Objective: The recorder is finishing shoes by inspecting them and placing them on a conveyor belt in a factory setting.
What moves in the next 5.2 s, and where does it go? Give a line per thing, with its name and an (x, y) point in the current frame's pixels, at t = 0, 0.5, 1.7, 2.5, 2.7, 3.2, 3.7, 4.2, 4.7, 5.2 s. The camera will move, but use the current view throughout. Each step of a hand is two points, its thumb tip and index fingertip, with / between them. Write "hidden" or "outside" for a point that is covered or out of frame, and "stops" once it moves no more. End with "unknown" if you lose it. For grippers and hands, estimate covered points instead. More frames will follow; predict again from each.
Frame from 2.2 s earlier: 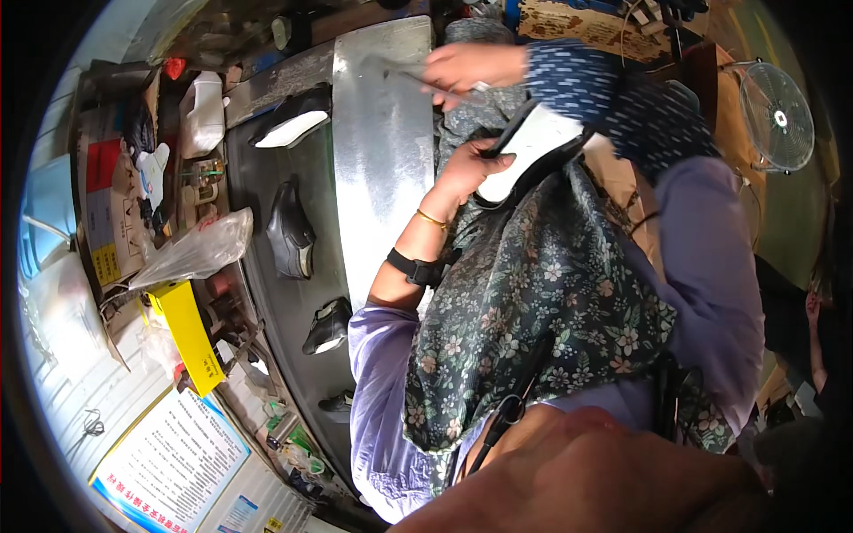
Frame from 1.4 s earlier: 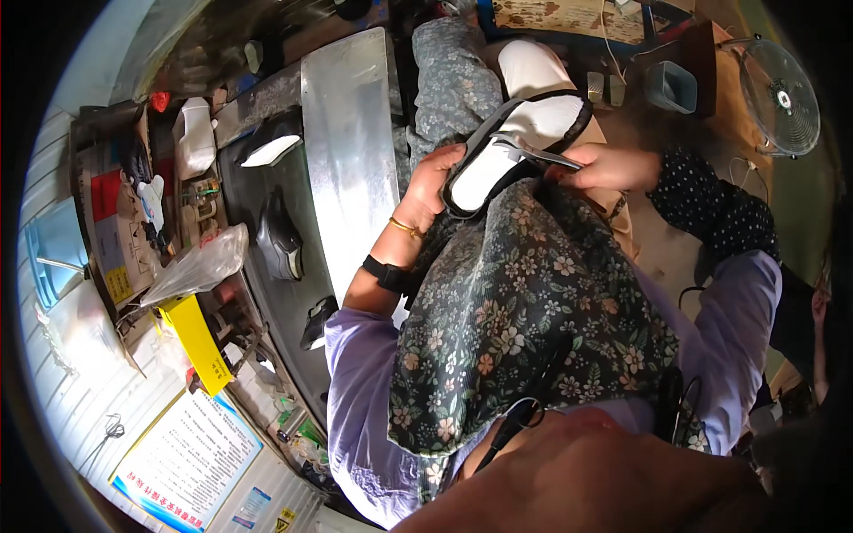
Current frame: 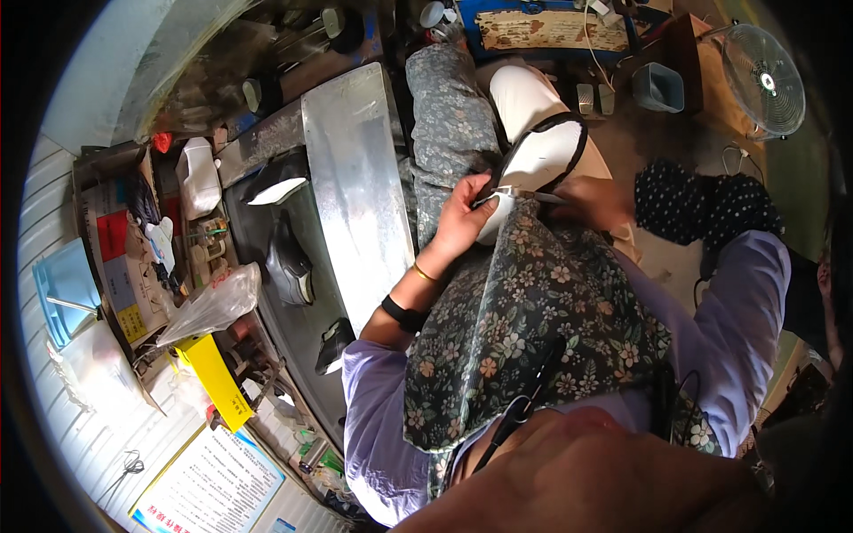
metal lasting pliers: (528, 195) (530, 198) (557, 149) (559, 135) (553, 128) (527, 147) (372, 108) (364, 139) stops
black shoe with white insole: (533, 169) (520, 163) (524, 174) (524, 166) (522, 165) (514, 164) (354, 189) (362, 196) stops
black shoe with white insole: hidden hidden hidden hidden hidden hidden outside hidden outside (489, 239)
left hand: (499, 205)/(495, 178) (506, 182)/(503, 164) (523, 170)/(507, 154) (537, 149)/(524, 136) (536, 147)/(518, 131) (508, 183)/(512, 161) (401, 231)/(365, 209) (425, 199)/(417, 184) (456, 112)/(453, 91) (474, 230)/(450, 199)
right hand: (556, 215)/(544, 200) (561, 221)/(563, 209) (578, 174)/(589, 168) (563, 161)/(576, 167) (563, 152)/(575, 156) (536, 174)/(551, 181) (380, 142)/(383, 127) unknown

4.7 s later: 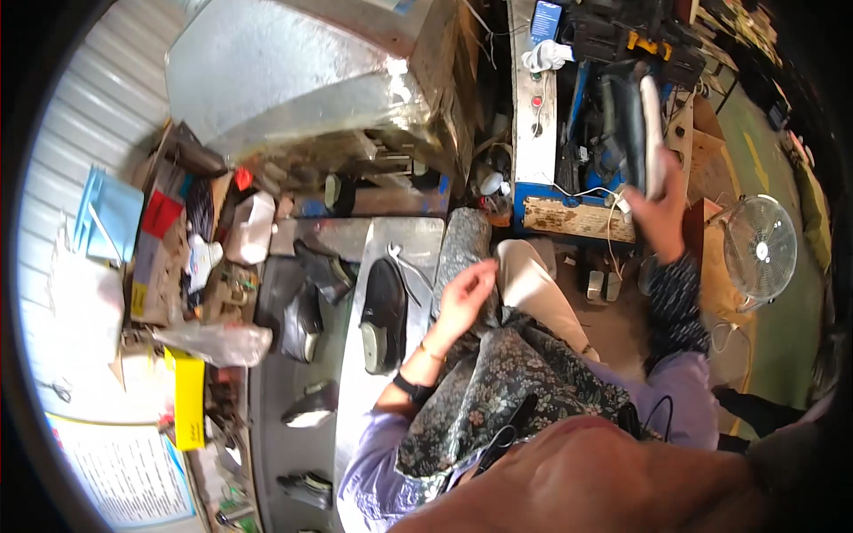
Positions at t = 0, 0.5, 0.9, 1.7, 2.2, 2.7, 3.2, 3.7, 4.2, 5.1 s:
black shoe with white insole: (382, 314) (382, 314) (394, 320) (475, 297) (677, 92) (659, 89) (660, 92) (645, 58) (657, 60) (657, 60)
black shoe with white insole: (632, 131) (478, 383) (418, 247) (387, 188) stops
black shoe with white insole: (323, 270) (323, 270) (323, 270) (323, 270) (323, 270) (323, 270) (324, 279) (305, 240) (390, 236) (493, 314)
left hand: (488, 283)/(490, 266) (470, 370)/(460, 344) (392, 368)/(367, 351) (407, 304)/(420, 284) (464, 335)/(467, 323) (476, 333)/(477, 321) (336, 300)/(319, 302) (310, 246)/(297, 255) (392, 283)/(408, 265) (488, 278)/(468, 248)
right hand: (626, 196)/(655, 152) (506, 379)/(489, 362) (434, 251)/(428, 244) (505, 334)/(494, 283) (672, 120)/(683, 91) (652, 127)/(660, 92) (657, 122)/(665, 92) (643, 86)/(647, 64) (439, 209)/(438, 196) (482, 273)/(473, 250)

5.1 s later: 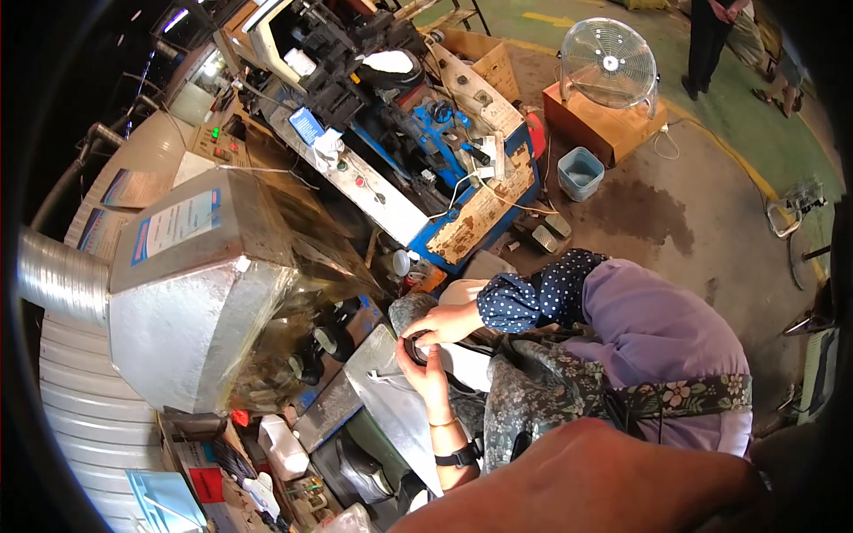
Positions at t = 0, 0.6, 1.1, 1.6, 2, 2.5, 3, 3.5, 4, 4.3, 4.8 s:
black shoe with white insole: (389, 68) (389, 68) (389, 68) (389, 68) (389, 68) (389, 68) (440, 78) (416, 339) (328, 383) (313, 348) (318, 350)
black shoe with white insole: (456, 362) (463, 378) (467, 374) (461, 373) (456, 385) (444, 383) (413, 427) (416, 437) stops
left hand: (431, 342)/(400, 336) (427, 374)/(410, 365) (433, 369)/(416, 363) (413, 379)/(412, 364) (419, 387)/(426, 395) (440, 407)/(438, 397) (459, 443)/(425, 443) (380, 405)/(417, 377) (323, 400)/(329, 398) (305, 351)/(298, 357) (404, 429)/(370, 432)
right hand: (419, 345)/(402, 335) (451, 349)/(457, 354) (447, 364)/(460, 360) (456, 366)/(453, 357) (442, 387)/(441, 363) (433, 377)/(425, 365) (428, 104)/(416, 70) (450, 302)/(411, 309) (447, 343)/(424, 328) (466, 331)/(454, 319) (438, 371)/(431, 370)

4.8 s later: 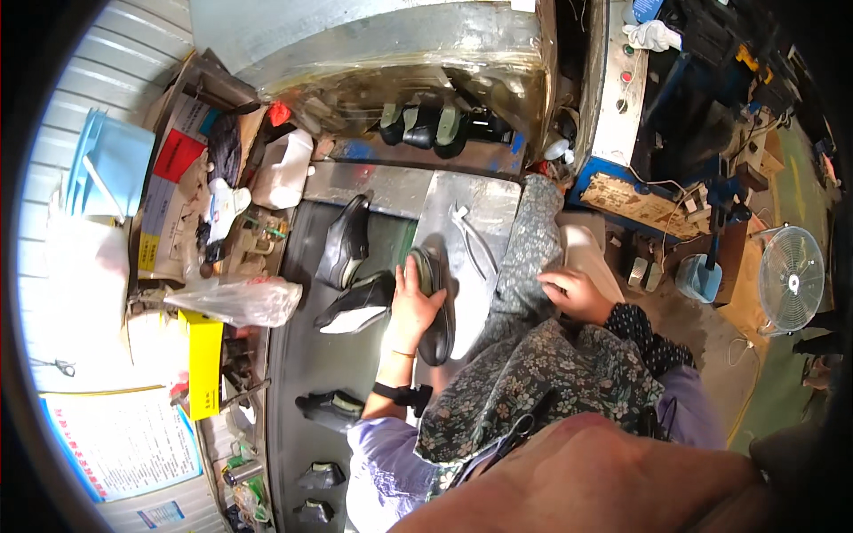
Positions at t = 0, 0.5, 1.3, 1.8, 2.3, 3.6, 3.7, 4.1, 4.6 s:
black shoe with white insole: (431, 306) (574, 229) (760, 110) (763, 115) (754, 89) (767, 162) stops
black shoe with white insole: (344, 243) (344, 243) (344, 243) (344, 243) (344, 243) (507, 231) (533, 260) (536, 299) (542, 293)
left hand: (440, 288)/(404, 258) (526, 255)/(524, 222) (539, 304)/(539, 290) (415, 187)/(400, 176) (407, 117)/(388, 121) (509, 355)/(523, 355) (533, 331)/(525, 298) (542, 304)/(522, 265) (555, 292)/(540, 262)
right hand: (548, 289)/(542, 281) (607, 295)/(601, 223) (746, 138)/(758, 109) (750, 141)/(763, 114) (764, 117)/(767, 94) (547, 181)/(533, 177) (565, 233)/(556, 229) (548, 296)/(542, 284) (566, 273)/(570, 267)

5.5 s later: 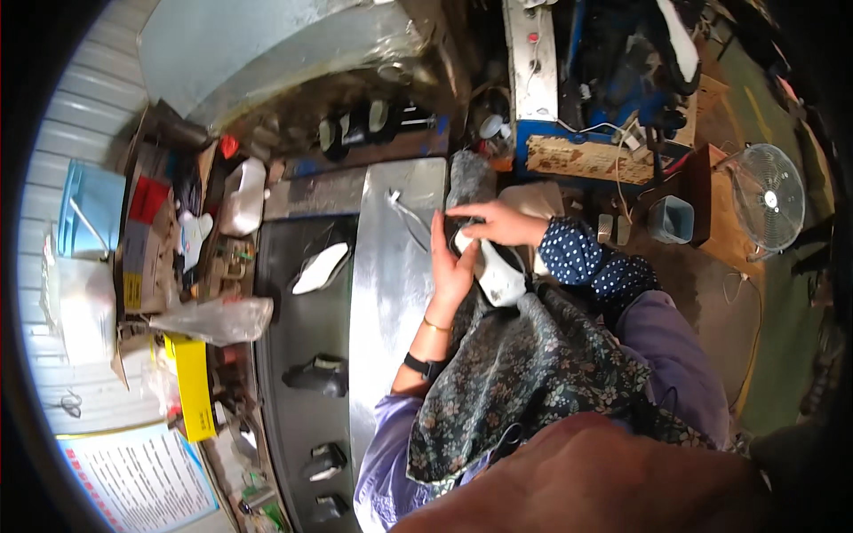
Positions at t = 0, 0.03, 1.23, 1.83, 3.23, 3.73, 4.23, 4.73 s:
black shoe with white insole: (674, 43) (674, 43) (674, 43) (674, 43) (676, 25) (468, 228) (463, 203) (416, 126)
black shoe with white insole: (490, 265) (491, 263) (488, 259) (464, 265) (401, 245) (403, 266) (390, 257) (422, 233)
left hand: (472, 243)/(438, 214) (473, 243)/(438, 213) (469, 222)/(454, 206) (435, 240)/(433, 250) (434, 292)/(424, 270) (438, 219)/(454, 198) (403, 253)/(372, 247) (398, 229)/(397, 220)
right hand: (465, 234)/(450, 213) (465, 234)/(450, 213) (487, 246)/(490, 244) (468, 254)/(482, 240) (673, 46)/(693, 30) (534, 271)/(536, 193) (504, 187)/(492, 183) (436, 244)/(427, 198)

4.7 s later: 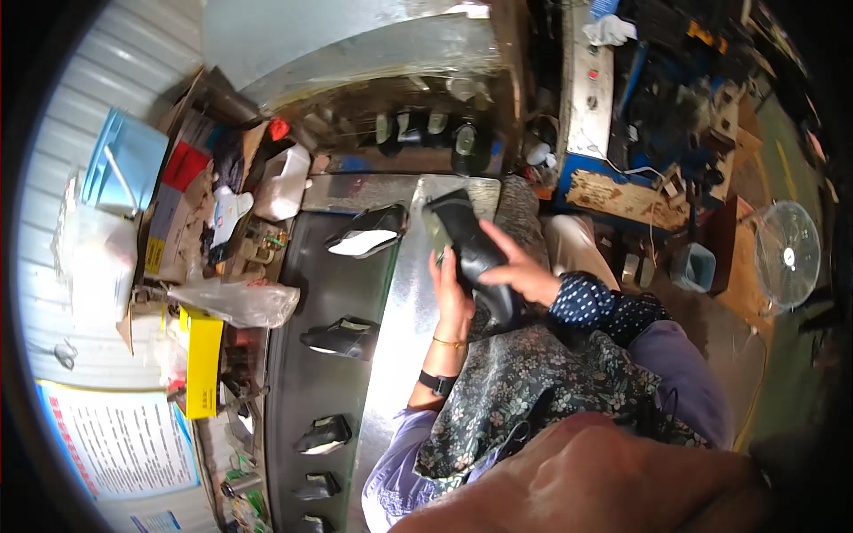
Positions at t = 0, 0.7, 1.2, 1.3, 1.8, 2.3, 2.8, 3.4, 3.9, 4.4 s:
black shoe with white insole: (477, 260) (728, 67) (719, 60) (716, 63) (708, 55) (717, 75) stops
black shoe with white insole: (367, 232) (367, 232) (367, 232) (367, 232) (373, 238) (364, 234) (536, 300) (543, 308) (523, 294) (530, 299)
left hand: (450, 252)/(446, 242) (512, 291)/(506, 275) (519, 292)/(513, 278) (497, 292)/(490, 278) (395, 243)/(395, 213) (351, 226)/(337, 205) (488, 258)/(494, 245) (512, 236)/(528, 241) (506, 258)/(496, 242) (519, 261)/(514, 246)
right hand: (489, 273)/(482, 225) (721, 94)/(721, 60) (701, 88)/(709, 58) (696, 91)/(703, 62) (707, 68)/(711, 47) (537, 238)/(532, 227) (517, 267)/(517, 247) (532, 275)/(527, 255) (540, 284)/(540, 288) (540, 279)/(540, 270)

